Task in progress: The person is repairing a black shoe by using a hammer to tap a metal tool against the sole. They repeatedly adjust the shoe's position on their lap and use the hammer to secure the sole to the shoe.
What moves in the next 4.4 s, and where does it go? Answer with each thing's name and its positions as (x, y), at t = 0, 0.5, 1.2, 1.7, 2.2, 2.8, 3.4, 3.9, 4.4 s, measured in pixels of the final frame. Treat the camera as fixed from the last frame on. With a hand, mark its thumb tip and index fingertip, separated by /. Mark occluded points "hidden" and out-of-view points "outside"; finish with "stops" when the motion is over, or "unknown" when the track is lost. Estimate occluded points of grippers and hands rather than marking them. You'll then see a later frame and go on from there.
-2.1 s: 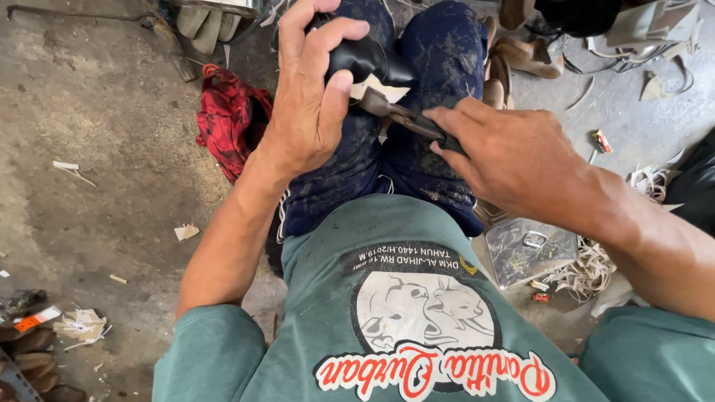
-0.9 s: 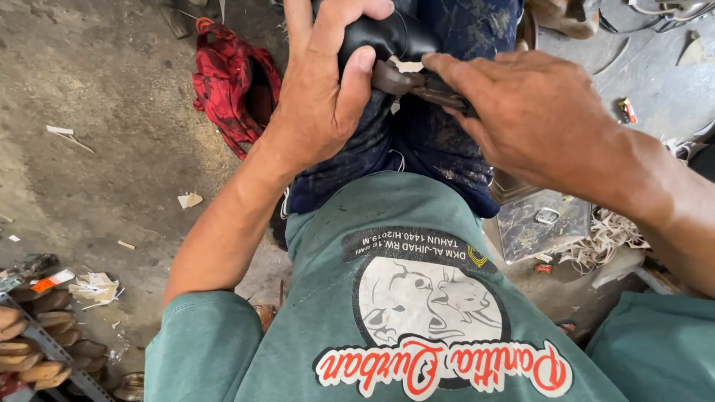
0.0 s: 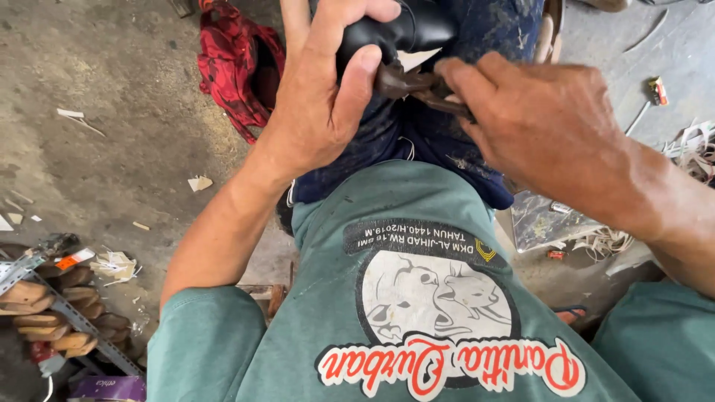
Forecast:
black leather shoe on wooden last: (400, 29) (402, 18) (409, 2) (406, 14) (393, 16) (403, 30) (405, 17) (403, 25) (410, 27)
metal pincers with black handles: (427, 89) (418, 87) (399, 78) (443, 85) (415, 76) (395, 111) (411, 90) (402, 118) (394, 96)
left hand: (365, 42)/(385, 11) (368, 40)/(382, 8) (349, 23)/outside (378, 59)/(382, 13) (360, 49)/(365, 5) (353, 57)/(351, 21) (362, 56)/(360, 12) (378, 65)/(370, 18) (365, 53)/(348, 10)
right hand: (458, 112)/(446, 59) (450, 109)/(441, 69) (411, 101)/(381, 68) (476, 109)/(471, 72) (458, 93)/(435, 52) (416, 129)/(398, 84) (434, 110)/(417, 78) (441, 133)/(430, 102) (408, 109)/(408, 89)

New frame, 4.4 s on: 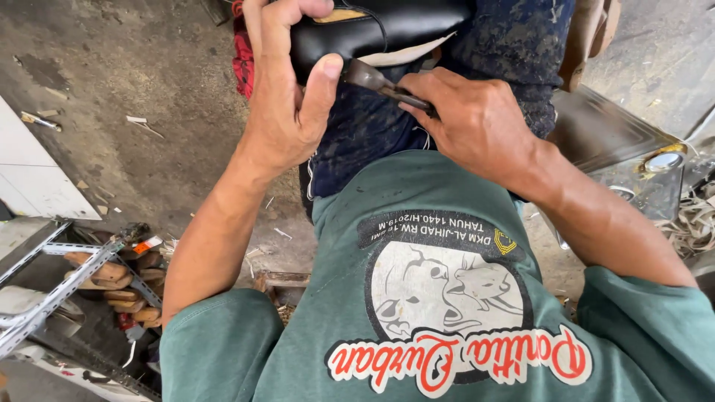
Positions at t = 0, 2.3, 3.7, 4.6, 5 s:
black leather shoe on wooden last: (380, 28) (455, 24) (402, 9) (323, 48) (409, 14)
metal pincers with black handles: (397, 93) (477, 142) stops
left hand: (330, 60)/(322, 17) (390, 8)/outside outside (256, 3)/outside (458, 21)/outside
right hand: (409, 106)/(407, 86) outside (439, 23)/outside outside (602, 15)/outside

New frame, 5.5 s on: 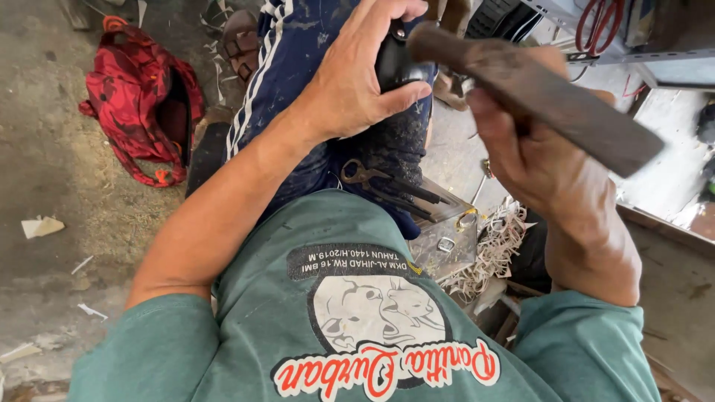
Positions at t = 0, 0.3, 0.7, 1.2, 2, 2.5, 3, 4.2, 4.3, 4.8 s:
black leather shoe on wooden last: (398, 65) (389, 58) (360, 74) (336, 78) (307, 68) (310, 72) (350, 99) (378, 74) (384, 76) (382, 81)
rusty cobbler's hammer: (525, 89) (523, 71) (492, 67) (447, 82) (369, 103) (378, 120) (495, 106) (459, 163) (503, 150) (511, 92)
left hand: (429, 83)/(420, 7) (420, 89)/outside (392, 98)/(392, 34) (358, 98)/(352, 39) (291, 111)/(275, 57) (278, 105)/(262, 50) (308, 122)/(295, 62) (394, 101)/(382, 51) (405, 103)/(393, 64) (407, 108)/(396, 72)
right hand: (472, 100)/(482, 81) (466, 88)/(465, 52) (462, 85)/(457, 77) (427, 93)/(419, 116) (352, 120)/(365, 92) (360, 127)/(369, 111) (466, 115)/(459, 107) (444, 163)/(440, 149) (482, 150)/(477, 152) (495, 97)/(500, 117)

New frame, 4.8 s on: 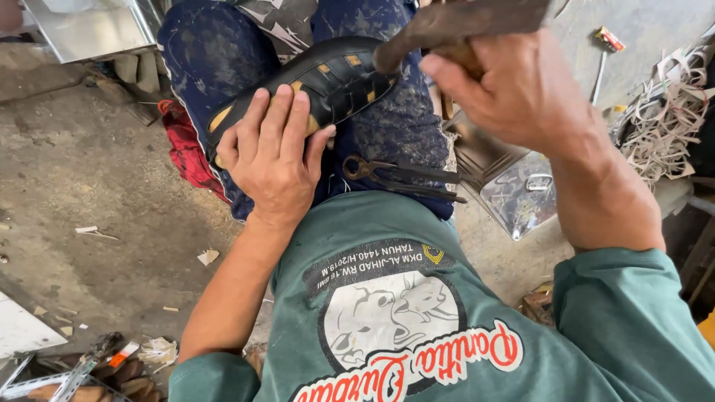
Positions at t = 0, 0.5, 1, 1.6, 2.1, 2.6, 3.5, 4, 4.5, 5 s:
black leather shoe on wooden last: (311, 94) (312, 92) (312, 96) (306, 89) (297, 98) (249, 96) (293, 89) (291, 88) (299, 98) (303, 96)
metal pincers with black handles: (400, 178) (400, 178) (400, 178) (400, 178) (400, 178) (400, 178) (400, 178) (400, 178) (400, 178) (407, 159)
rusty cobbler's hammer: (460, 31) (435, 29) (495, 27) (526, 26) hidden hidden hidden hidden hidden hidden
left hand: (332, 124)/(304, 91) (334, 123)/(306, 89) (329, 122)/(302, 88) (327, 110)/(290, 78) (343, 177)/(332, 161) (203, 102)/(251, 37) (227, 90)/(300, 41) (229, 87)/(302, 42) (227, 91)/(299, 43) (222, 92)/(286, 27)
right hand: (438, 50)/(462, 70) (416, 55)/(459, 65) (451, 54)/(501, 77) (485, 38)/(488, 46) outside unknown

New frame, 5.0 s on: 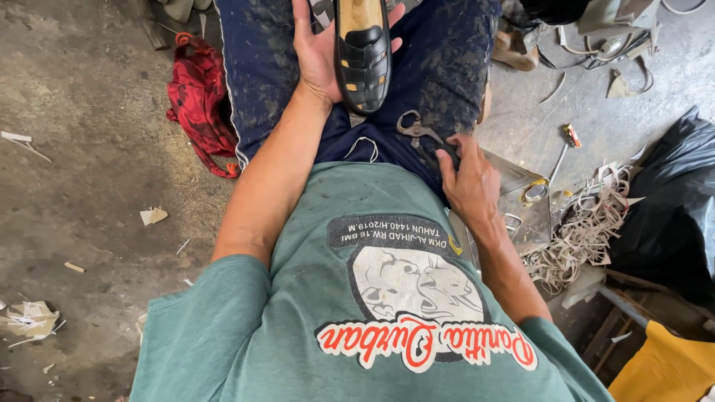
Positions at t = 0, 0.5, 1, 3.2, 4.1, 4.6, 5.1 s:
black leather shoe on wooden last: (362, 47) (396, 22) (386, 27) outside outside outside outside
metal pincers with black handles: (433, 138) (445, 131) (451, 111) hidden (460, 86) (463, 75) (462, 87)
left hand: (293, 7)/outside (327, 42)/(399, 54) outside outside outside outside outside
right hand: (441, 151)/(453, 141) (440, 151)/(438, 141) (444, 133)/(419, 121) unknown

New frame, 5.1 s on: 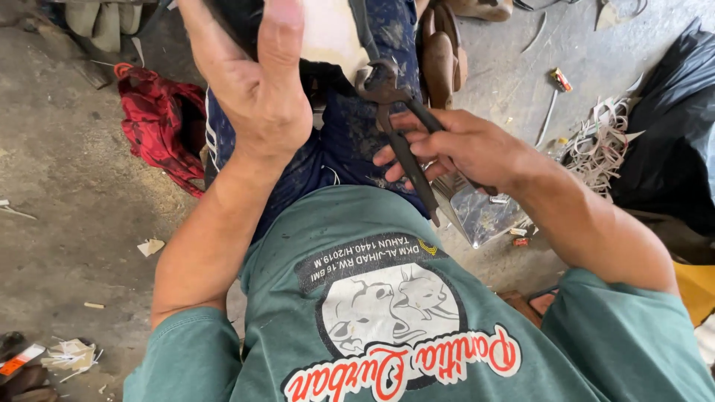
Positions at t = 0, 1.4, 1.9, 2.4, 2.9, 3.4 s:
black leather shoe on wooden last: (318, 33) outside outside (224, 12) (326, 42) (326, 42)
metal pincers with black handles: (404, 121) (616, 18) (562, 45) (511, 71) (464, 96) (377, 172)
left hand: (281, 9)/outside (217, 11)/outside (190, 5)/outside outside (408, 73)/(417, 40) (323, 90)/(323, 97)
right hand: (417, 148)/(387, 125) (575, 60)/(598, 19) unknown

